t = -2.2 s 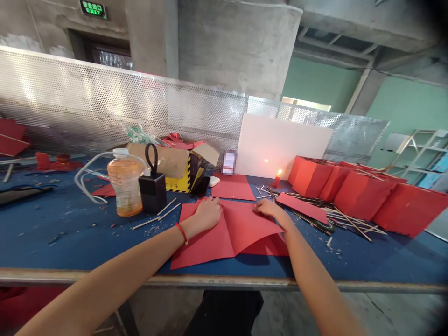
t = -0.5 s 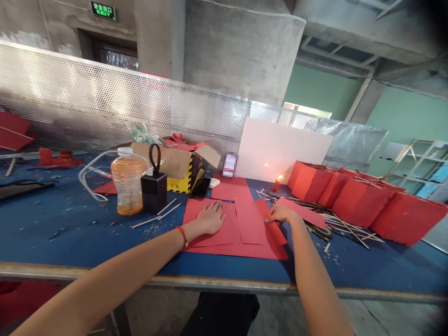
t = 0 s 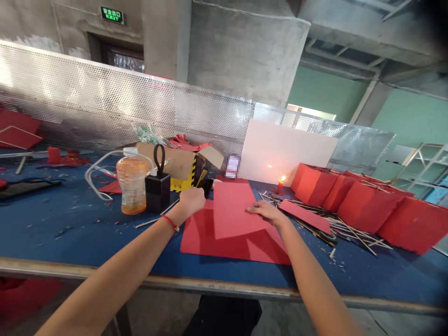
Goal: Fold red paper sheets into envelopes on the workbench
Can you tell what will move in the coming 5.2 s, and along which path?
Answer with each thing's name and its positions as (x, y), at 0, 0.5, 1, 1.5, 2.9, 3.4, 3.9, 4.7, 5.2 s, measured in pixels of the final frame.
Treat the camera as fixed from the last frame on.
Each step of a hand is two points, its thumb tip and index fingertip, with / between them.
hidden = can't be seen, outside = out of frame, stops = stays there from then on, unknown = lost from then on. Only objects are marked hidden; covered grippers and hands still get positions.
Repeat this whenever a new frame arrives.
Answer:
red paper half sheet: (199, 222) (193, 226) (193, 230) (194, 227) (219, 240) stops
red paper half sheet: (236, 210) (206, 228) (201, 230) (200, 227) (201, 237) stops
stack of red paper sheets: (237, 243) (237, 243) (237, 232) (236, 232) (262, 211) (270, 194) (277, 210) (253, 230) (264, 234)
left hand: (202, 197)/(200, 200) (203, 196)/(194, 200) (197, 204)/(197, 199) (214, 206)/(214, 199) (222, 217)/(221, 219) unknown
right hand: (244, 211)/(252, 215) (220, 226)/(232, 222) (250, 214)/(249, 208) (251, 214)/(255, 208) (285, 190)/(284, 187) (300, 189)/(305, 188) (307, 187)/(309, 183) (265, 209)/(265, 206) (284, 198)/(282, 196)

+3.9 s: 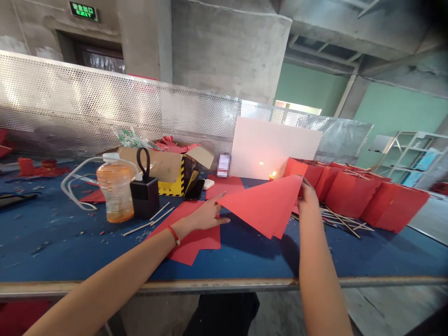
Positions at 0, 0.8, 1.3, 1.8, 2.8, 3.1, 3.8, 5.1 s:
stack of red paper sheets: (265, 205) (243, 226) (254, 230) stops
creased red paper sheet: hidden hidden (262, 201) (252, 175) (214, 193) (225, 199) stops
left hand: (229, 220)/(228, 208) (221, 207)/(220, 186) (226, 211)/(231, 198) (224, 192)/(226, 182) (208, 181)/(210, 184) (221, 191)/(219, 186) stops
right hand: (294, 180)/(296, 177) (257, 205)/(256, 202) (274, 192)/(272, 191) (271, 184)/(277, 185) (229, 213)/(223, 196) (239, 191)/(240, 178) (234, 195)/(236, 189) (233, 195)/(236, 190)

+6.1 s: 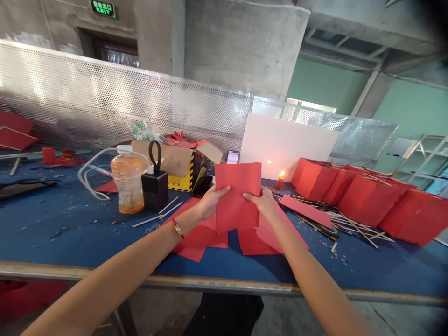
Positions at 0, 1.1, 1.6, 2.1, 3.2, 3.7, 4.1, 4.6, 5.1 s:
creased red paper sheet: (237, 197) (226, 187) (226, 188) (227, 188) (244, 218) (243, 216) (241, 210) (238, 204) (233, 199)
left hand: (231, 186)/(233, 183) (214, 176)/(214, 176) (217, 177)/(217, 178) unknown
right hand: (243, 193)/(246, 188) (254, 185)/(254, 194) (248, 188)/(255, 198) (249, 186)/(261, 198) (261, 183)/(264, 192) (264, 181)/(260, 183) (255, 185)/(259, 195) (254, 185)/(255, 192) (249, 188)/(254, 199)

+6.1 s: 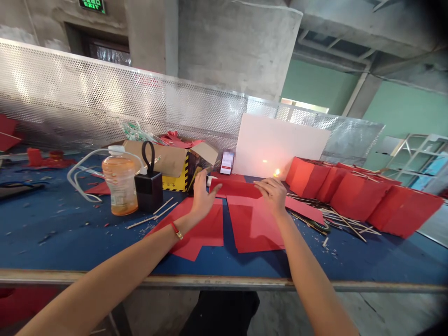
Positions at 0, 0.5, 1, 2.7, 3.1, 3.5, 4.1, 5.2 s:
creased red paper sheet: (237, 189) (231, 199) (233, 196) (255, 205) (237, 221) (229, 207) (228, 186) (248, 183)
left hand: (221, 184)/(215, 172) (231, 196)/(230, 191) (226, 190)/(224, 181) (219, 178)/(233, 188) (229, 192)/(229, 192) (220, 187)/(217, 185) (210, 179)/(206, 178) (229, 194)/(221, 174)
right hand: (257, 184)/(253, 184) (233, 195)/(232, 199) (245, 193)/(245, 197) (244, 188)/(241, 189) (244, 195)/(244, 199) (251, 196)/(250, 199) (245, 190)/(245, 192) (259, 181)/(260, 180)

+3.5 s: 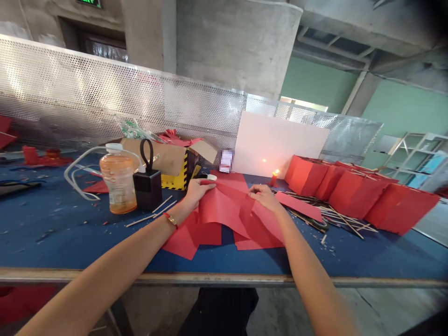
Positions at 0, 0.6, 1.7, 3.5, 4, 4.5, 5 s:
creased red paper sheet: (228, 205) (227, 184) (248, 181) (229, 211) stops
left hand: (219, 185)/(216, 184) (209, 177)/(205, 177) (228, 192)/(220, 172) (208, 197)/(207, 176) (220, 204)/(224, 198) stops
right hand: (250, 194)/(249, 197) (244, 188)/(244, 190) (258, 179)/(259, 178) (255, 193)/(256, 189) (253, 205)/(254, 193) (258, 208)/(253, 194) (259, 210)/(254, 197)

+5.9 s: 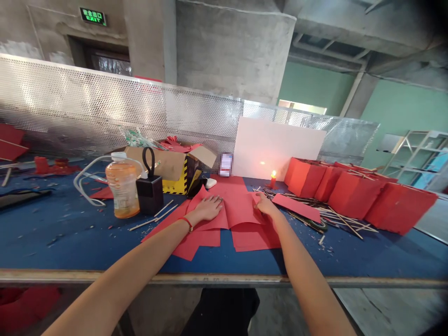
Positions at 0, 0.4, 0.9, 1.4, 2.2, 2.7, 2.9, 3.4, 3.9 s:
stack of red paper sheets: (255, 235) (255, 235) (255, 235) (255, 235) (255, 235) (255, 235) (255, 235) (255, 235) (250, 223)
creased red paper sheet: (223, 209) (219, 209) (207, 204) (207, 205) (187, 223) (182, 228) (173, 230) (183, 244) (183, 244)
red paper half sheet: hidden hidden (244, 205) (252, 206) (219, 210) (213, 208) (201, 224) (195, 227) (201, 228)
left hand: (221, 206)/(223, 199) (221, 206)/(222, 199) (225, 208)/(224, 200) (225, 211)/(224, 202) (202, 185)/(192, 186) (194, 199)/(198, 197) (197, 193)/(195, 196) (214, 209)/(218, 199) (207, 222)/(216, 203)
right hand: (256, 207)/(254, 194) (256, 209)/(256, 196) (253, 204)/(258, 190) (265, 210)/(264, 197) (230, 214)/(231, 205) (227, 209)/(230, 200) (220, 225)/(224, 212) (210, 221)/(216, 216) (238, 221)/(237, 203)

